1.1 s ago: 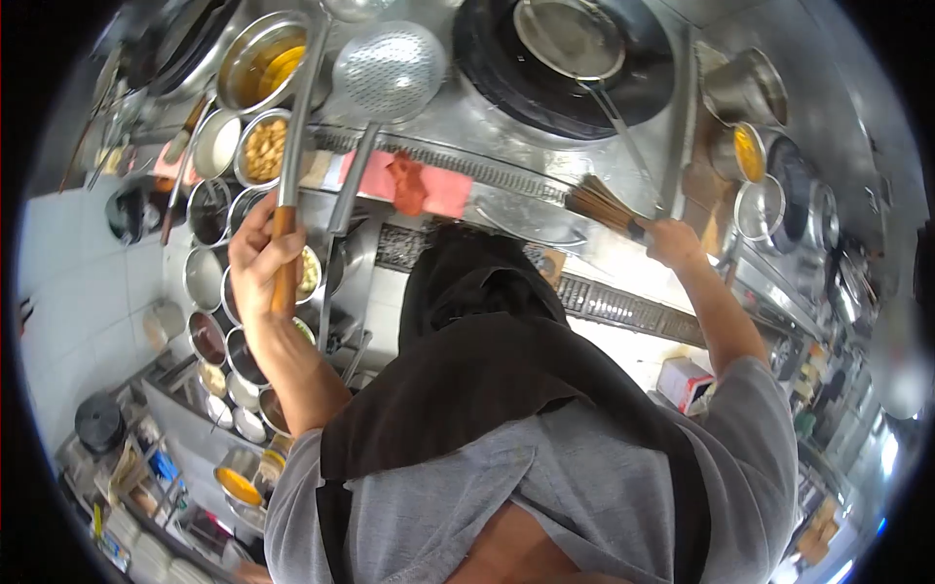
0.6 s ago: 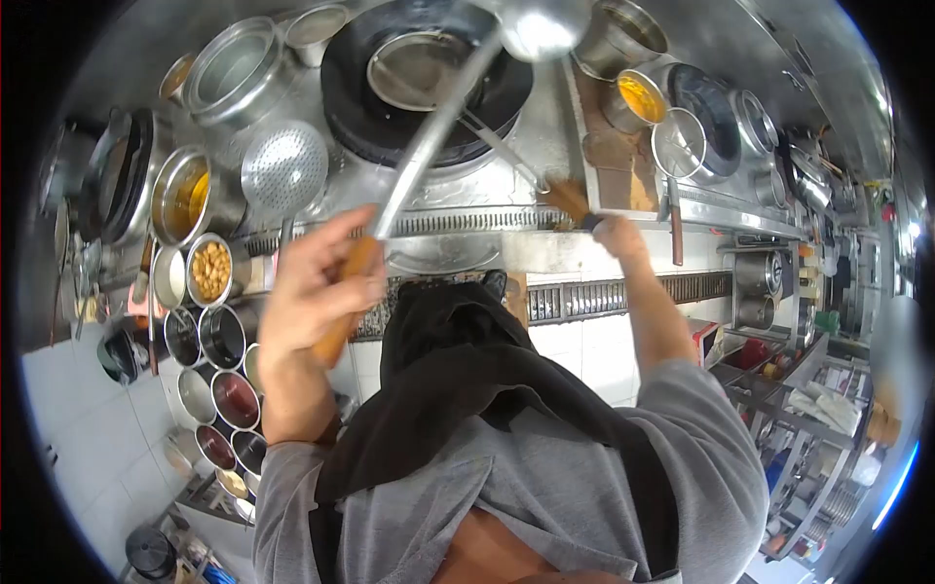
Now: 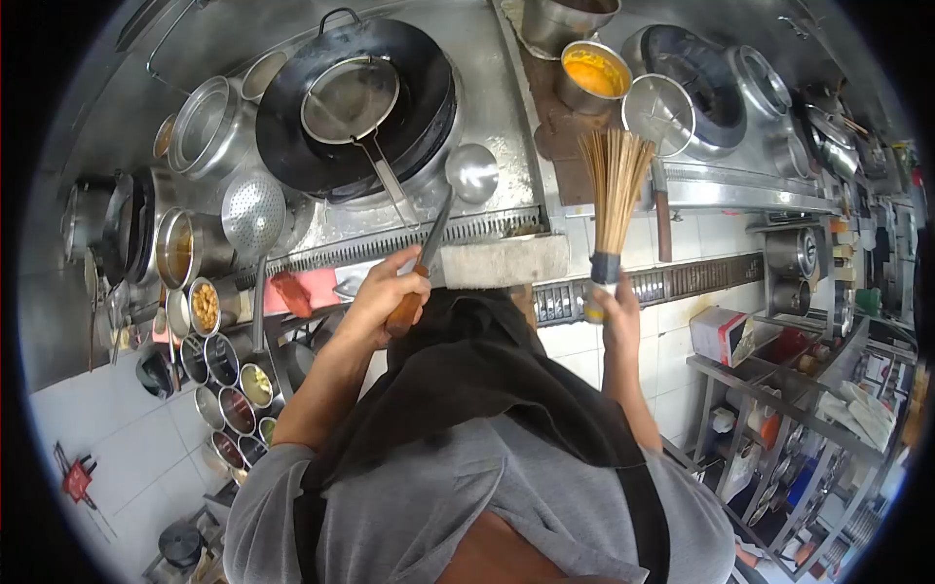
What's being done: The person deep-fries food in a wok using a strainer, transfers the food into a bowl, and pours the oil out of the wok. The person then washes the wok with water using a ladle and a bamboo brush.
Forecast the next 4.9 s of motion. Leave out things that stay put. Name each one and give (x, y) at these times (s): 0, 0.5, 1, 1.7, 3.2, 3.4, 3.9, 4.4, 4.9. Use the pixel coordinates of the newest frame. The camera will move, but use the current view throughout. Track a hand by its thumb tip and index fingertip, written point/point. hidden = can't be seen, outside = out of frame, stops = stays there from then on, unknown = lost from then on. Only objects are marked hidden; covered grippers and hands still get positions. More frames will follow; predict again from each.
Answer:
steel ladle with wooden handle: (438, 231) (396, 215) (424, 237) (515, 166) (489, 163) (483, 160) (494, 158) (489, 156) (467, 161)
bamboo wok brush: (614, 212) (538, 209) (494, 230) (472, 232) (471, 215) (485, 212) (479, 218) (462, 219) (463, 218)
left hand: (426, 286)/(421, 252) (378, 235)/(365, 205) (456, 200)/(452, 168) (561, 143)/(567, 121) (533, 130)/(533, 110) (522, 123)/(523, 107) (533, 120)/(529, 106) (526, 116)/(524, 99) (518, 113)/(522, 90)
right hand: (603, 288)/(609, 270) (577, 241)/(583, 215) (548, 236)/(547, 227) (504, 245)/(508, 243) (516, 222)/(509, 213) (522, 230)/(524, 226) (514, 240)/(517, 237) (491, 227)/(494, 223) (496, 225)/(500, 222)

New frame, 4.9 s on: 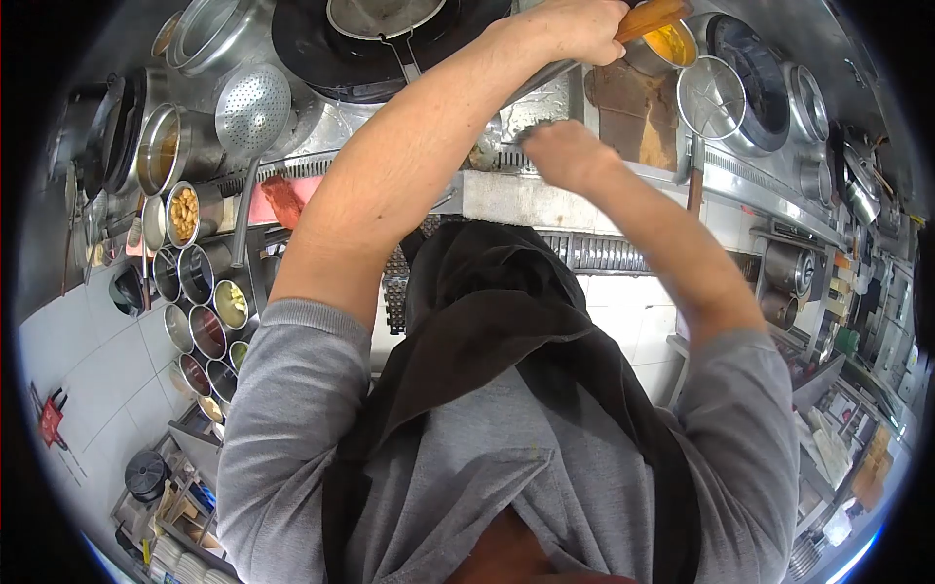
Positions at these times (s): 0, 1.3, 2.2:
steel ladle with wooden handle: (544, 77) outside (718, 453)
bamboo wok brush: (519, 140) (594, 153) (729, 421)
right hand: (549, 156)/(551, 155) (601, 188)/(583, 198) (682, 455)/(667, 437)

